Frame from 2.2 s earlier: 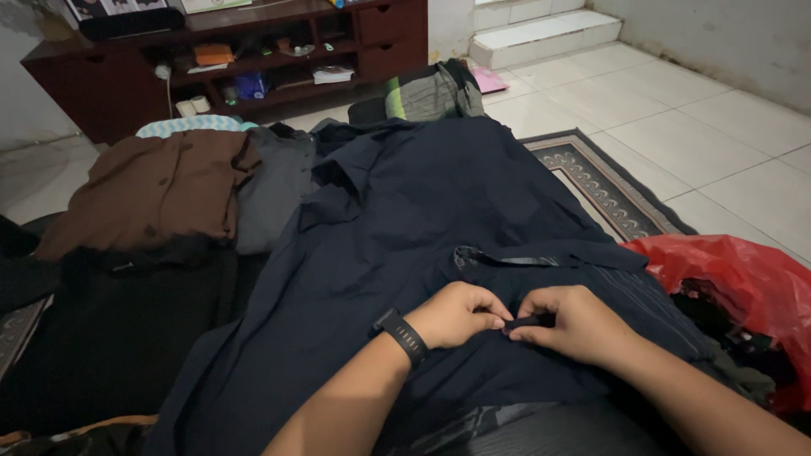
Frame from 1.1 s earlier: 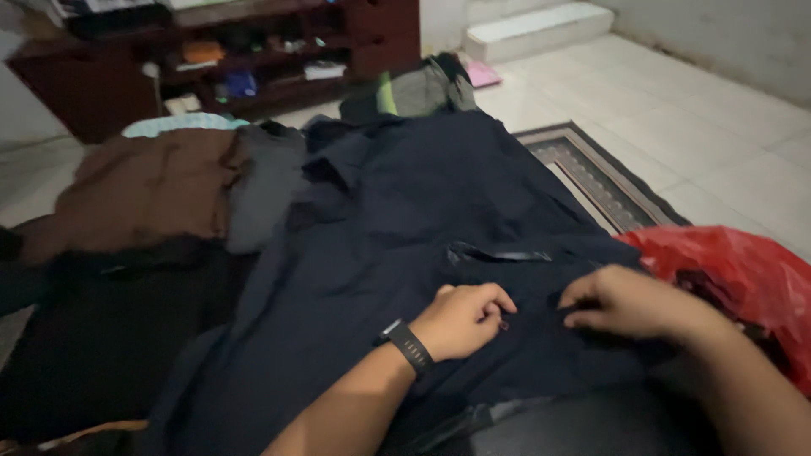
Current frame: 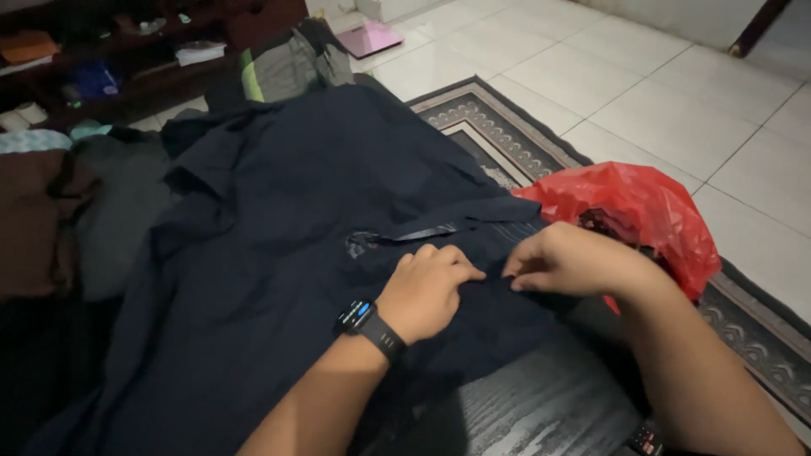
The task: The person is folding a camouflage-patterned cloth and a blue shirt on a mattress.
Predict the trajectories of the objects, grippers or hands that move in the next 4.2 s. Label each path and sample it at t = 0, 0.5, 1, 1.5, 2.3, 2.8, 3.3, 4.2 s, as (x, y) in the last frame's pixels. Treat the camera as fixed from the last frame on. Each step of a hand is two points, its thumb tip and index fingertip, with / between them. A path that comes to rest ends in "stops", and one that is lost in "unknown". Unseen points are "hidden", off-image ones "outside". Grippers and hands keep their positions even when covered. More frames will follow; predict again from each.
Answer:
navy blue shirt with grey patterned panel: (319, 253) (315, 256) (313, 264) (318, 270) (318, 268) (318, 268) (318, 267) (326, 262)
left hand: (457, 291)/(481, 279) (476, 274)/(476, 267) (471, 258)/(472, 249) (466, 252)/(470, 248) (466, 272)/(469, 260) (468, 276)/(473, 264) (466, 272)/(474, 264) (482, 288)/(472, 272)
right hand: (519, 290)/(505, 280) (501, 294)/(500, 284) (490, 271)/(482, 260) (482, 272)/(468, 259) (489, 288)/(475, 264) (489, 291)/(463, 272) (495, 293)/(461, 272) (489, 291)/(486, 277)

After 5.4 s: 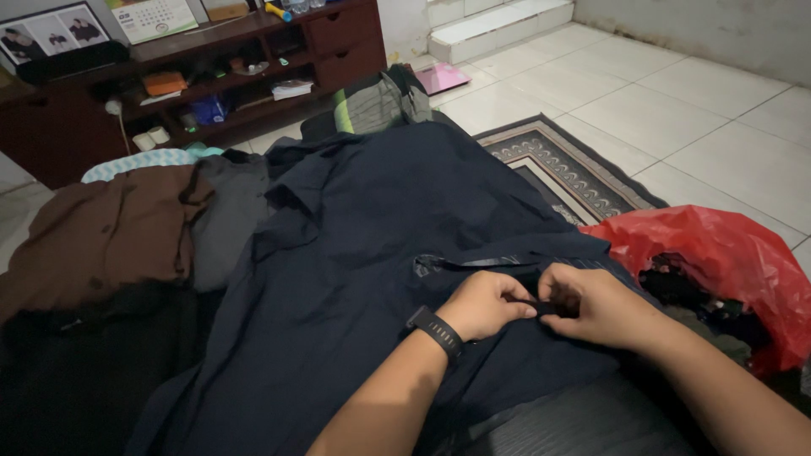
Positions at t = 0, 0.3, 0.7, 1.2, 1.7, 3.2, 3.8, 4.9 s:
navy blue shirt with grey patterned panel: (393, 274) (392, 275) (390, 274) (392, 275) (393, 277) (386, 291) (373, 297) (394, 319)
left hand: (533, 313)/(530, 305) (529, 313)/(532, 305) (529, 314)/(534, 305) (529, 307)/(530, 305) (540, 325)/(531, 309) outside (282, 268)/(252, 231) (249, 253)/(241, 235)
right hand: (545, 323)/(546, 300) (548, 320)/(547, 296) (549, 317)/(547, 295) (547, 316)/(540, 303) (550, 314)/(545, 308) (616, 268)/(631, 255) (412, 178)/(406, 140) (438, 190)/(441, 169)

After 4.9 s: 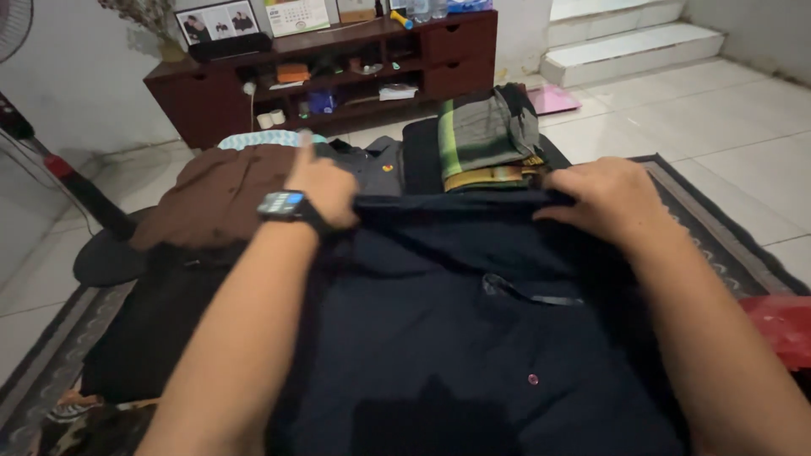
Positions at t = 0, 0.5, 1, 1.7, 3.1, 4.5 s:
navy blue shirt with grey patterned panel: (463, 317) (440, 283) (422, 400) (445, 358) (409, 363) (417, 350)
left hand: (349, 218)/(346, 201) (237, 168)/(249, 120) (266, 359)/(269, 331) (255, 268)/(258, 258) (219, 260)/(217, 256) (217, 277)/(214, 255)
right hand: (542, 204)/(551, 183) (635, 169)/(629, 149) unknown

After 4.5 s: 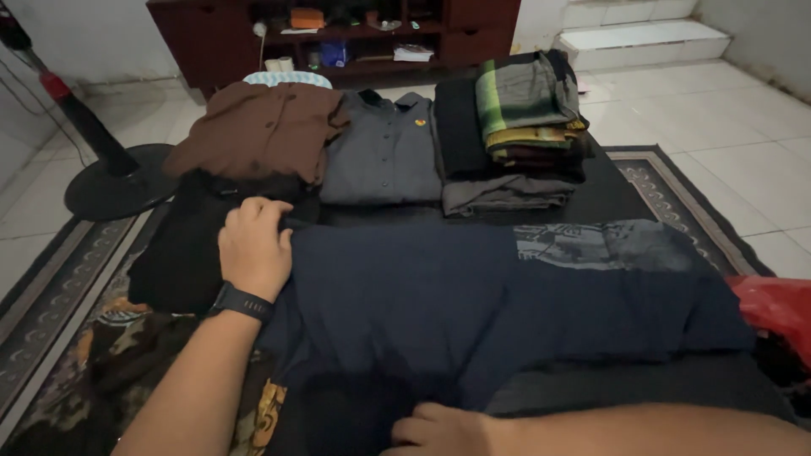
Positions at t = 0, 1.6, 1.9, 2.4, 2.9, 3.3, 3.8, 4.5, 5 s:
navy blue shirt with grey patterned panel: (488, 304) (492, 305) (493, 305) (488, 295) (509, 327) (507, 330) (502, 327) (503, 320) (519, 321)
left hand: (290, 232)/(288, 210) (401, 311)/(403, 262) (401, 312)/(403, 263) (399, 307)/(400, 257) (405, 300)/(415, 257) (366, 305)/(373, 280) (353, 317)/(346, 302) (354, 319)/(362, 311) (369, 356)/(372, 351)
right hand: outside outside outside (499, 404)/(495, 388) (440, 287)/(440, 220) (451, 287)/(439, 270) (466, 293)/(465, 270) (458, 359)/(424, 312) (445, 314)/(429, 275)

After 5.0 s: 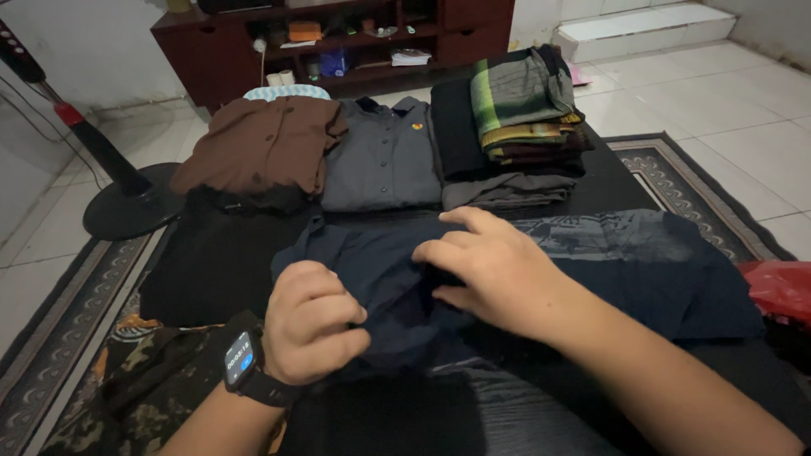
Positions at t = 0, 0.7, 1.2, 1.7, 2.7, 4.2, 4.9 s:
navy blue shirt with grey patterned panel: (507, 298) (490, 295) (495, 293) (488, 298) (470, 294) (478, 297) (482, 291)
left hand: (364, 341)/(366, 335) (377, 285)/(406, 244) (370, 272)/(376, 266) (357, 257)/(370, 255) (366, 248)/(375, 234) (370, 237)/(384, 217) (497, 381)/(503, 286)
right hand: (436, 296)/(418, 260) (475, 211)/(457, 200) (485, 200)/(486, 193) (441, 255)/(426, 223) (587, 255)/(606, 225) (568, 229)/(580, 212) (556, 354)/(541, 335)

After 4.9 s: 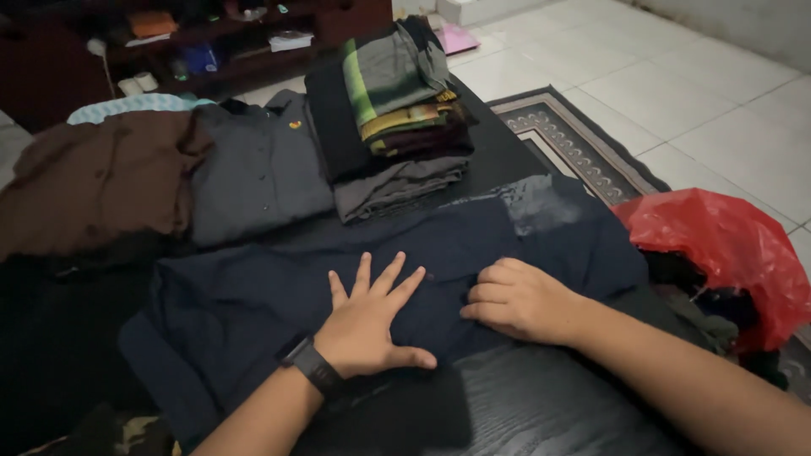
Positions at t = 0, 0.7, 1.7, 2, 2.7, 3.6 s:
navy blue shirt with grey patterned panel: (399, 285) (354, 292) (362, 274) (362, 266) (338, 303) (328, 327)
left hand: (433, 374)/(420, 272) (440, 308)/(427, 249) (435, 301)/(426, 243) (436, 302)/(427, 244) (384, 243)/(412, 220) (339, 269)/(325, 219)
right hand: (483, 328)/(465, 314) (561, 220)/(555, 230) (618, 225)/(612, 257) (605, 233)/(579, 254) (500, 263)/(465, 229) (424, 314)/(396, 259)

